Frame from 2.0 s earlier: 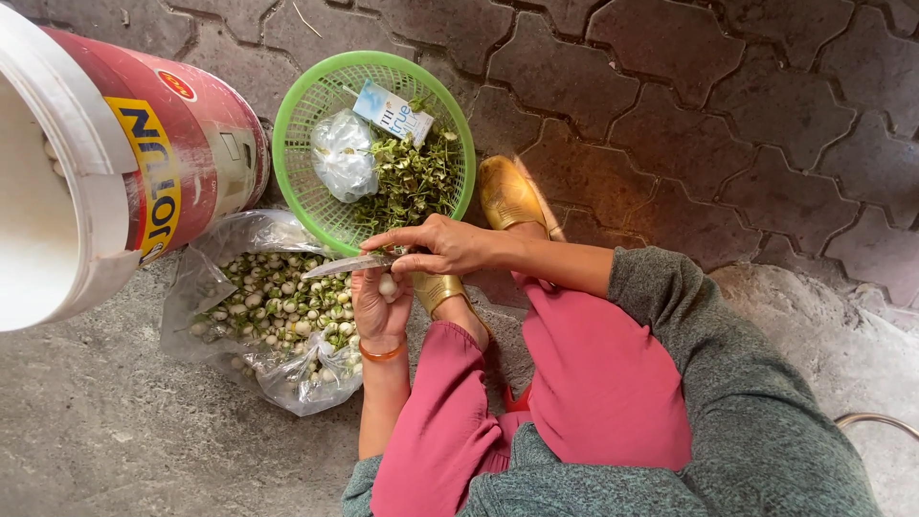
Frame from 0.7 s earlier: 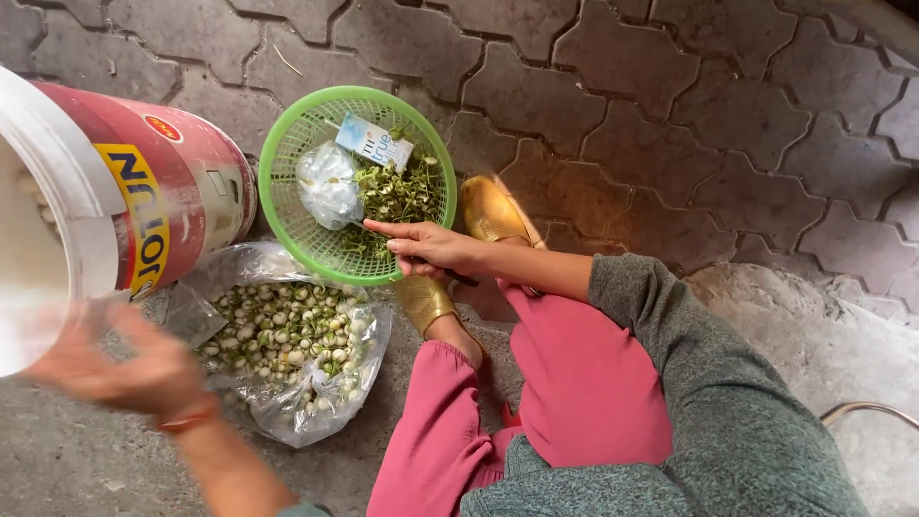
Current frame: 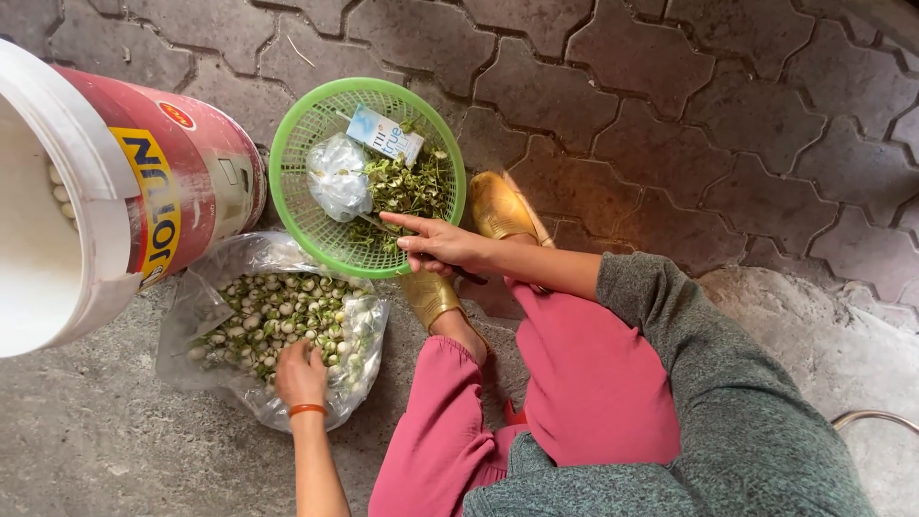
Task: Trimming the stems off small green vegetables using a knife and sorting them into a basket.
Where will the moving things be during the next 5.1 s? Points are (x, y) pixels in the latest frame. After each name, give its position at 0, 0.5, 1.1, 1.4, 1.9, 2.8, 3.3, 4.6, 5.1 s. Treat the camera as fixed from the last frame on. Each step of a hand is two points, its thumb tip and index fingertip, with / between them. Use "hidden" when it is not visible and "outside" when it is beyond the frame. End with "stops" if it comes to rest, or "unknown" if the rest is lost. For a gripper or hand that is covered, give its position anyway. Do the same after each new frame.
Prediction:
small knife with dark handle: (414, 246) (410, 250) (405, 252) (368, 276) (391, 271) (391, 238) (402, 241) (421, 251) (412, 245)
small white eggplant: hidden (293, 333) (286, 323) (343, 266) (359, 265) (362, 256) (359, 257) hidden hidden
left hand: (319, 353)/(310, 344) (302, 338)/(283, 334) (293, 322)/(280, 313) (345, 276)/(333, 260) (361, 278)/(351, 258) (360, 270)/(354, 247) (351, 271)/(349, 248) (276, 326)/(274, 316) (299, 316)/(280, 303)
right hand: (400, 240)/(384, 218) (396, 244)/(381, 228) (393, 249)/(377, 230) (379, 280)/(350, 248) (391, 285)/(358, 252) (375, 239)/(372, 209) (385, 239)/(362, 213) (396, 235)/(380, 219) (394, 240)/(377, 217)

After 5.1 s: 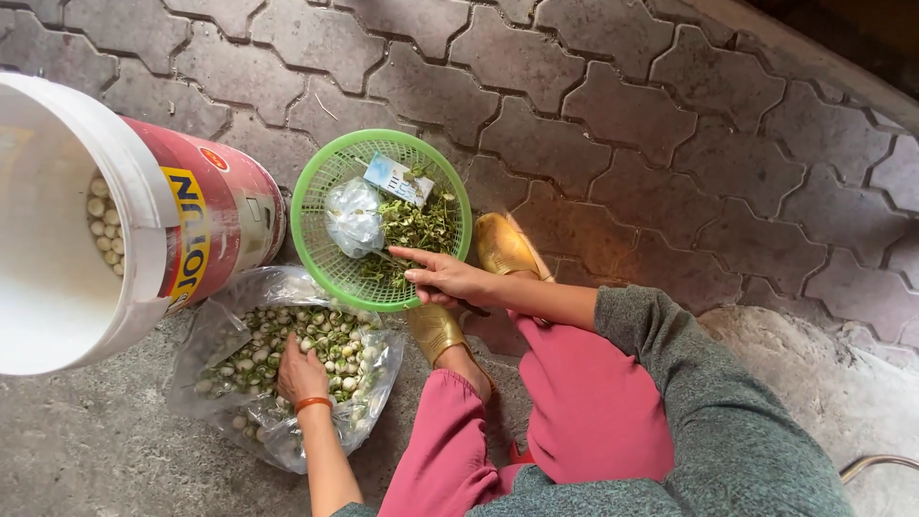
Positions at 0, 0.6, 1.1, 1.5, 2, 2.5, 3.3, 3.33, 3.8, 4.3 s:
small knife with dark handle: (425, 279) (382, 306) (392, 308) (388, 305) (430, 281) (430, 289) (392, 297) (391, 297) (418, 290) (416, 285)
handful of small white eggplants: hidden (358, 302) (381, 306) (388, 301) (368, 277) (385, 288) (375, 328) (371, 330) hidden hidden
left hand: (310, 350)/(293, 337) (363, 306)/(356, 298) (387, 313)/(377, 301) (382, 307)/(384, 284) (365, 284)/(362, 267) (377, 289)/(379, 272) (365, 318)/(367, 295) (354, 321)/(359, 300) (294, 336)/(285, 336) (296, 335)/(290, 334)
right hand: (408, 273)/(393, 253) (395, 310)/(368, 287) (396, 312)/(363, 288) (388, 316)/(377, 303) (407, 263)/(395, 252) (406, 280)/(380, 268) (404, 301)/(375, 284) (404, 300)/(375, 283) (401, 284)/(381, 275) (411, 282)/(392, 271)

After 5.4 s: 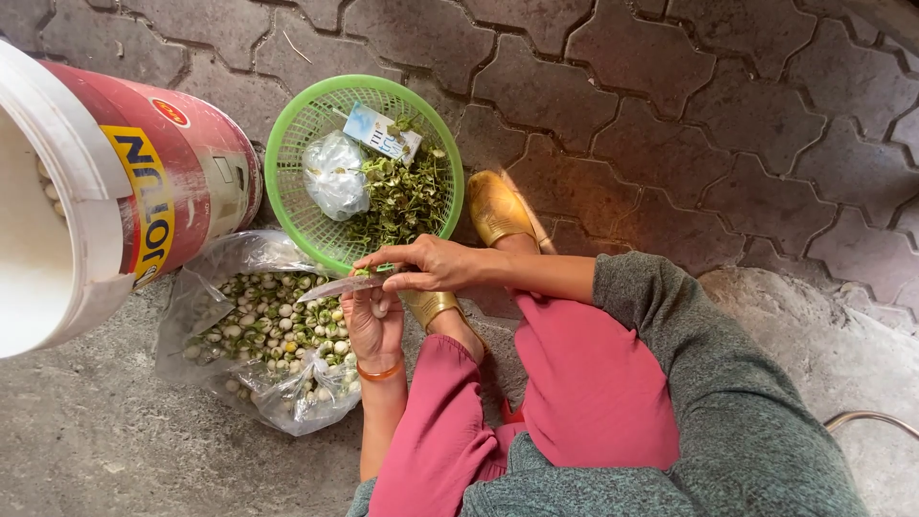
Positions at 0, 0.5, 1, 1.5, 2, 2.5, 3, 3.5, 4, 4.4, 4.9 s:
small knife with dark handle: (379, 279) (370, 272) (393, 270) (401, 256) (408, 243) (397, 230) (406, 240) (398, 266) (374, 274) (375, 268) (389, 267)
handful of small white eggplants: (373, 287) (377, 289) (380, 267) (362, 270) (338, 307) hidden hidden hidden hidden hidden hidden
handful of small white eggplants: hidden hidden hidden hidden hidden hidden hidden (282, 314) (352, 268) (368, 275) (358, 255)
left hand: (362, 285)/(360, 271) (366, 282)/(368, 267) (366, 259)/(370, 249) (367, 266)/(356, 253) (321, 296)/(321, 292) (300, 315)/(286, 306) (294, 313)/(282, 307) (273, 315)/(258, 300) (356, 268)/(347, 251) (362, 276)/(363, 260) (367, 250)/(351, 243)
right hand: (388, 286)/(356, 264) (377, 273)/(361, 266) (383, 276)/(353, 239) (383, 272)/(351, 256) (396, 238)/(374, 208) (397, 230)/(378, 205) (391, 234)/(370, 214) (383, 265)/(360, 248) (382, 280)/(349, 252) (384, 276)/(369, 260) (378, 261)/(348, 237)

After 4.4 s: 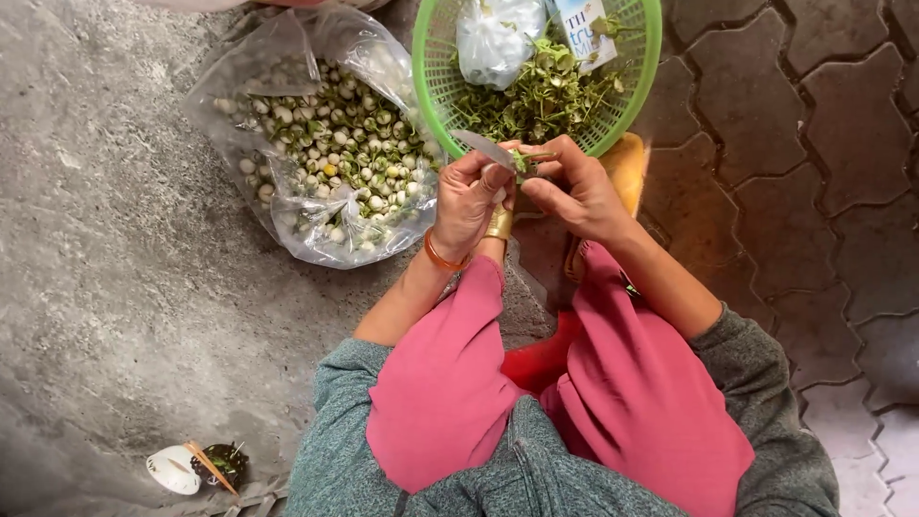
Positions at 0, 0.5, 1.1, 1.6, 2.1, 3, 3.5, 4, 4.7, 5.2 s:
small knife with dark handle: (524, 169) (541, 179) (562, 190) (568, 167) (565, 158) (535, 181) (554, 141) (562, 179) (563, 191) (572, 190)
handful of small white eggplants: (510, 171) (503, 140) (489, 164) hidden hidden hidden hidden hidden hidden hidden
handful of small white eggplants: hidden hidden hidden hidden (356, 138) (506, 178) (493, 172) hidden hidden hidden
left hand: (506, 168)/(512, 151) (513, 142)/(507, 123) (478, 147)/(493, 134) (371, 143)/(361, 122) (371, 140)/(364, 130) (508, 169)/(506, 153) (499, 154)/(509, 134) unknown
right hand: (526, 184)/(525, 158) (549, 168)/(533, 120) (554, 172)/(533, 135) (568, 148)/(556, 112) (567, 151)/(553, 115) (538, 192)/(519, 153) (557, 151)/(541, 117) (555, 153)/(545, 111) (556, 169)/(550, 124) (560, 171)/(551, 125)

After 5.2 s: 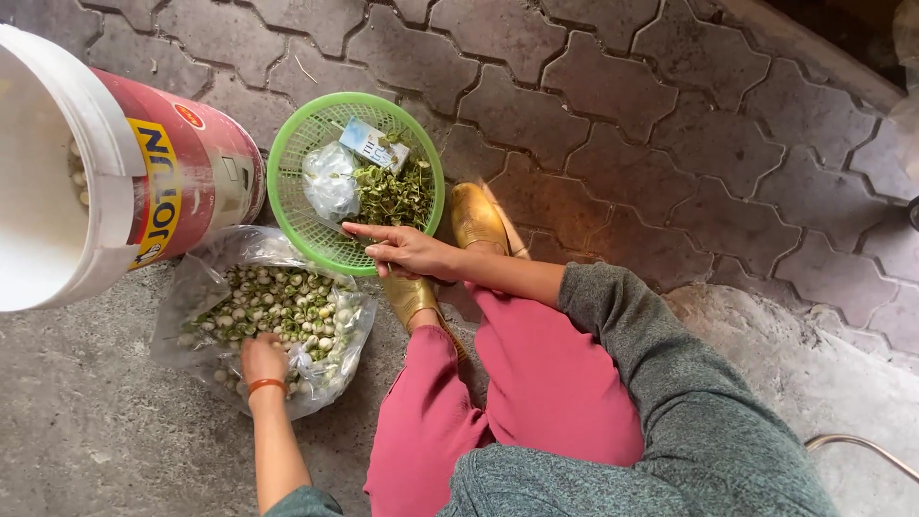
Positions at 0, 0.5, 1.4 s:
small knife with dark handle: (391, 254) (358, 265) (342, 264)
left hand: (278, 347)/(276, 341) (324, 261)/(314, 246) (335, 278)/(335, 260)
right hand: (368, 248)/(346, 226) (344, 265)/(320, 241) (353, 275)/(337, 259)

